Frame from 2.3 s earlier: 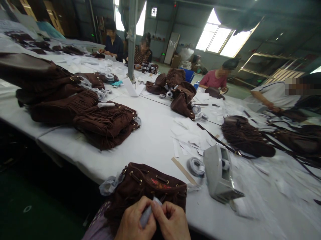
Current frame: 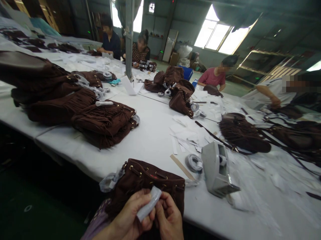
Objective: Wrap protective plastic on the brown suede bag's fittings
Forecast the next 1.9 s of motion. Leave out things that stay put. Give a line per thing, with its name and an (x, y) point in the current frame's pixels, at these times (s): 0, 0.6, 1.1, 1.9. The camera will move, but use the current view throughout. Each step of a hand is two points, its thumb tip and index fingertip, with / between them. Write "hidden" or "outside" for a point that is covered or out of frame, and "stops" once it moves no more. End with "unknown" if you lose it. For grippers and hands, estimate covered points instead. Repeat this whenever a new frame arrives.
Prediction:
translucent white plastic wrap: (149, 203) (144, 194) (144, 190) (145, 195)
left hand: (153, 192)/(154, 197) (146, 193)/(147, 190) (139, 192)/(143, 188) (139, 204)/(145, 194)
right hand: (156, 199)/(153, 196) (141, 204)/(142, 192) (142, 192)/(141, 196) (142, 193)/(143, 203)

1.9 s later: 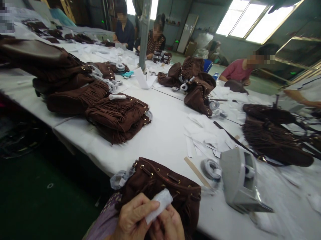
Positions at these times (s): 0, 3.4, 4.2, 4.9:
translucent white plastic wrap: (159, 204) (155, 202) (156, 210) (156, 211)
left hand: (152, 213)/(159, 204) (158, 207)/(154, 210) (156, 224)/(156, 226) (162, 224)/(157, 225)
right hand: (155, 202)/(156, 212) (174, 224)/(171, 234) (157, 213)/(158, 235) (161, 220)/(161, 236)

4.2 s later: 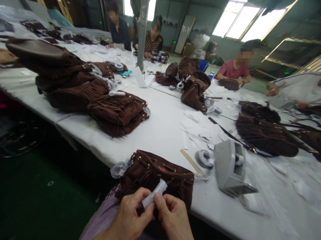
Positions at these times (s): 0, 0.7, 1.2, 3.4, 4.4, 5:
brown suede drawstring bag: (156, 183) (156, 183) (156, 183) (160, 181) (155, 185) (154, 159)
translucent white plastic wrap: (154, 193) (156, 195) (159, 195) (157, 187) (161, 177) (161, 177)
left hand: (155, 201)/(155, 204) (160, 201)/(156, 203) (160, 197)/(157, 203) (154, 183)/(150, 195) (142, 153)/(141, 156) (152, 151)/(150, 143)
right hand: (155, 191)/(156, 211) (159, 198)/(159, 213) (161, 198)/(152, 199) (187, 181)/(192, 171) (174, 163)/(177, 168) unknown

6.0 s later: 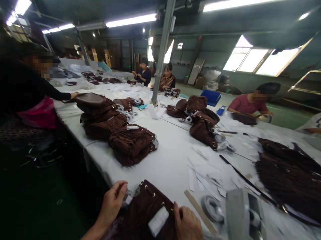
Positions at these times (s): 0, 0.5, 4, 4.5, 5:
brown suede drawstring bag: (153, 213) (152, 222) hidden (143, 131) (138, 142)
translucent white plastic wrap: (159, 221) (159, 221) hidden (142, 132) hidden
left hand: (128, 186)/(129, 183) (135, 226)/(139, 213) unknown

